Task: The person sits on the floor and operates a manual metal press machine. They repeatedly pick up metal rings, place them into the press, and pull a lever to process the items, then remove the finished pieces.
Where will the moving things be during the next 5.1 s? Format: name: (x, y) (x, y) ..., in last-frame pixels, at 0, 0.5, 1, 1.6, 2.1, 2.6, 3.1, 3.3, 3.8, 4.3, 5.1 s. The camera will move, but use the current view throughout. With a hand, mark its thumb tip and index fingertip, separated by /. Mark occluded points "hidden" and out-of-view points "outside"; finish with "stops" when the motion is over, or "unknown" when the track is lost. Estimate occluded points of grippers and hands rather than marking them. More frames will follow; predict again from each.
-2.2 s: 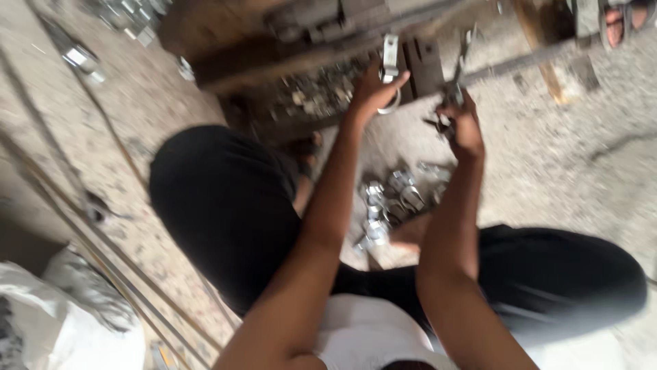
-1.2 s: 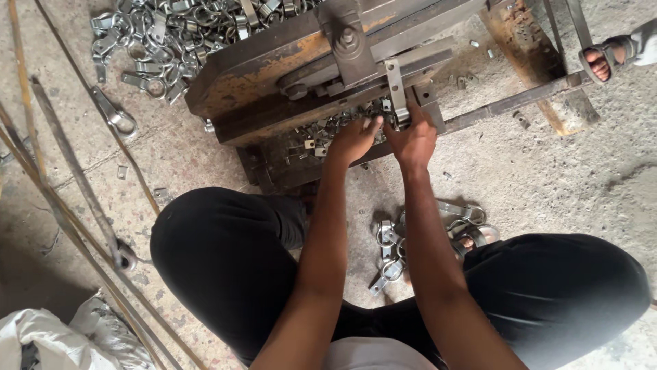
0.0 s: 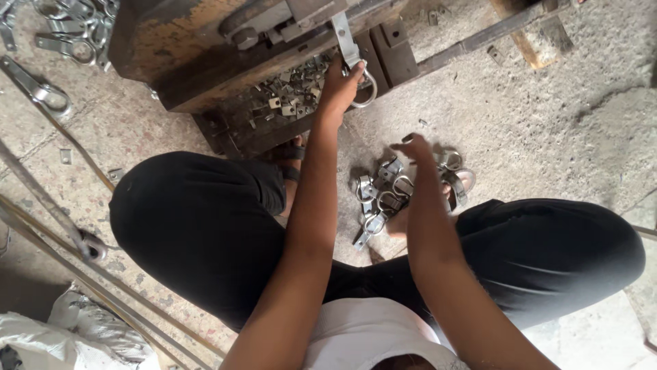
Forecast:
silver ring clamp: (354, 64) (371, 45) (358, 46) (355, 50) (352, 50) hidden hidden hidden hidden hidden hidden
silver ring clamp: (390, 169) (381, 137) (384, 171) (433, 99) (414, 96) (404, 41) (365, 28) (349, 47) (357, 60) (364, 51) (360, 33)
left hand: (364, 58)/(363, 62) (382, 47)/(381, 49) (358, 19)/(362, 25) (353, 22)/(356, 28) (360, 31)/(359, 34) (399, 37)/(392, 30) (353, 50)/(348, 73) (354, 45)/(351, 53) (362, 52)/(364, 52) (378, 54)/(362, 44) (362, 19)/(365, 24)
right hand: (381, 139)/(399, 136) (361, 136)/(374, 119) (370, 171)/(375, 169) (421, 99)/(416, 94) (405, 86)/(407, 90) (386, 61)/(396, 45) (349, 50)/(376, 14) (345, 63)/(358, 25) (377, 70)/(376, 45) (330, 184)/(338, 168) (322, 182)/(327, 154)

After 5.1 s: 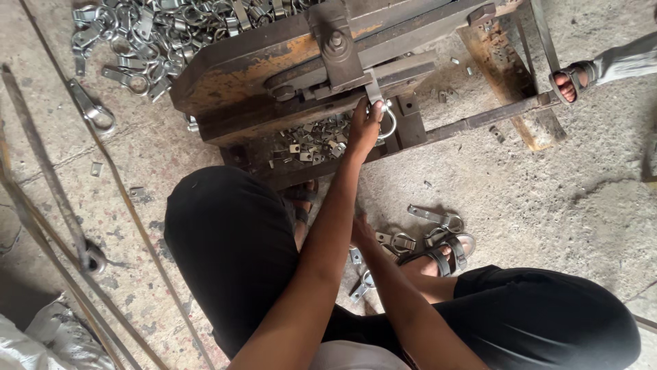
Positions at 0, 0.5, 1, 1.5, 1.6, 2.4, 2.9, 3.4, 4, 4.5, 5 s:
silver ring clamp: (380, 105) (372, 111) (368, 121) hidden hidden hidden hidden hidden hidden hidden hidden
silver ring clamp: hidden (364, 248) (419, 180) (410, 149) (409, 130) (375, 112) (371, 121) (376, 123) (383, 106) (367, 113) (371, 110)
silver ring clamp: hidden hidden hidden hidden hidden hidden (401, 243) (401, 243) (373, 190) (362, 191) (403, 183)
left hand: (382, 94)/(384, 98) (371, 92)/(376, 94) (374, 108)/(367, 112) (418, 113)/(380, 45) (410, 112)/(394, 67) (374, 119)/(372, 119) (378, 116)/(378, 118) (387, 130)/(383, 125) (388, 106)/(384, 96) (372, 104)/(365, 94) (376, 99)/(373, 96)
right hand: (327, 229)/(335, 204) (339, 234)/(356, 217) (396, 177)/(397, 165) (394, 154)/(407, 136) (394, 146)/(406, 118) (371, 131)/(378, 98) (395, 134)/(406, 104) (395, 238)/(405, 223) (366, 197)/(375, 188) (345, 202)/(361, 179) (409, 161)/(404, 162)

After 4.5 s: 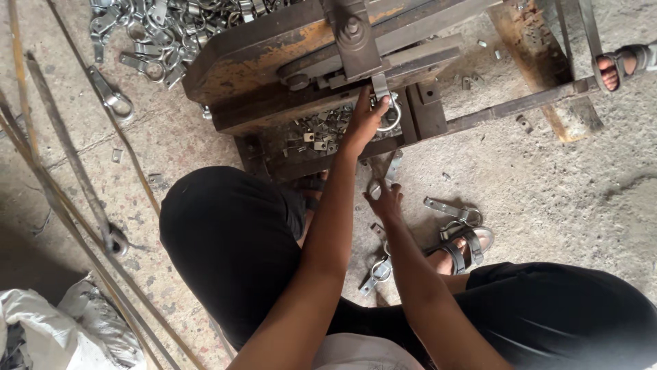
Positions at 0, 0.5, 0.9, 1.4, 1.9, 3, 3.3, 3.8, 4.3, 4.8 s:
silver ring clamp: (385, 103) (391, 98) (383, 105) (405, 88) hidden hidden hidden hidden hidden hidden
silver ring clamp: (378, 182) (421, 175) (455, 106) (410, 106) (384, 100) (383, 115) (405, 109) (423, 97) (395, 98) (388, 97)
silver ring clamp: (454, 212) (454, 212) (454, 212) (454, 212) (454, 212) (450, 207) (411, 188) (402, 189) (378, 191) (437, 176)
left hand: (391, 92)/(384, 81) (396, 87)/(393, 83) (390, 94)/(385, 89) (389, 107)/(387, 94) (375, 101)/(357, 111) (393, 120)/(388, 108) (404, 117)/(399, 105) (421, 110)/(418, 97) (395, 86)/(387, 78) (389, 86)/(382, 81)
right hand: (359, 192)/(377, 169) (429, 152)/(422, 153) (426, 118)/(450, 98) (390, 109)/(412, 78) (366, 117)/(389, 85) (421, 188)/(457, 186) (400, 180)/(441, 169) (385, 200)/(392, 179) (364, 189)/(376, 180) (438, 148)/(439, 154)

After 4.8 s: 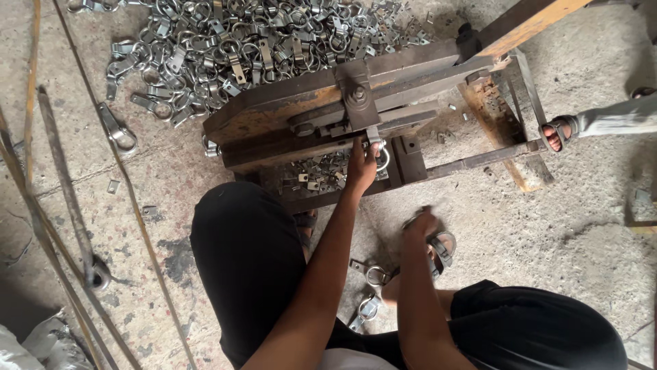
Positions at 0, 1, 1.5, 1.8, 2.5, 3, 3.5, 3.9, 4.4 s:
silver ring clamp: (419, 218) (408, 141) (386, 147) (377, 152) (384, 154) (405, 151) (385, 150) stops
silver ring clamp: (439, 251) (439, 251) (439, 251) (439, 251) (419, 228) (414, 219) (422, 220) (392, 213) (394, 208)
left hand: (378, 140)/(371, 135) (407, 151)/(405, 130) (374, 167)/(360, 182) (375, 156)/(373, 167) (395, 161)/(387, 151) (400, 157)/(400, 164) (383, 142)/(381, 136) (375, 137)/(375, 133) (379, 140)/(379, 142)
right hand: (419, 194)/(420, 199) (393, 158)/(415, 138) (372, 162)/(390, 137) (371, 161)/(383, 135) (394, 223)/(429, 224) (387, 222)/(417, 211) (415, 207)/(421, 208) (382, 220)/(405, 211) (378, 216)/(402, 202)

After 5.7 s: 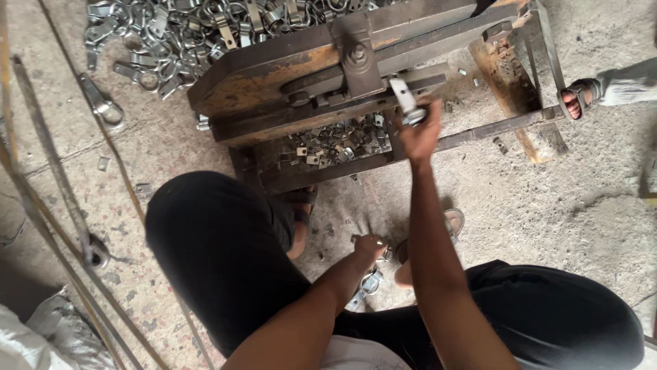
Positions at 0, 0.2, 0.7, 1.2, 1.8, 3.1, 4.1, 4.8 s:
silver ring clamp: (408, 105) (384, 120) (390, 116) (388, 119) (406, 114) (379, 116) (406, 110) hidden
silver ring clamp: (372, 245) (374, 250) (372, 252) (369, 254) (350, 186) (358, 183) (386, 147) (372, 124)
left hand: (374, 261)/(386, 241) (384, 256)/(387, 240) (397, 256)/(397, 242) (395, 259)/(390, 244) (370, 199)/(353, 175) (360, 197)/(352, 191) (398, 145)/(405, 118) (383, 124)/(379, 110)
right hand: (422, 102)/(421, 96) (368, 131)/(381, 115) (374, 135)/(389, 119) (374, 133)/(385, 113) (379, 126)/(396, 113) (355, 115)/(377, 88) (393, 118)/(413, 99) (374, 113)/(376, 103)

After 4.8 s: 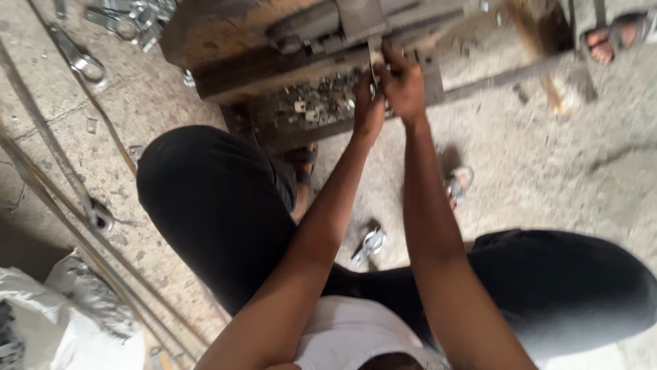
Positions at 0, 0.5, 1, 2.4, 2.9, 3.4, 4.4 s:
silver ring clamp: (376, 72) (389, 91) (389, 70) (380, 63) (372, 66) outside hidden
silver ring clamp: (370, 246) (370, 246) (380, 210) (425, 48) (423, 53) (410, 54) (380, 62)
left hand: (388, 71)/(385, 55) (385, 78)/(385, 67) (394, 76)/(390, 66) (386, 39)/(384, 41) (385, 57)/(378, 54) (279, 36)/outside (369, 103)/(356, 95)
right hand: (378, 57)/(381, 45) (377, 225)/(383, 226) (376, 207)/(381, 199) (399, 75)/(430, 48) (398, 77)/(420, 51) (389, 78)/(410, 50) (360, 64)/(380, 44)

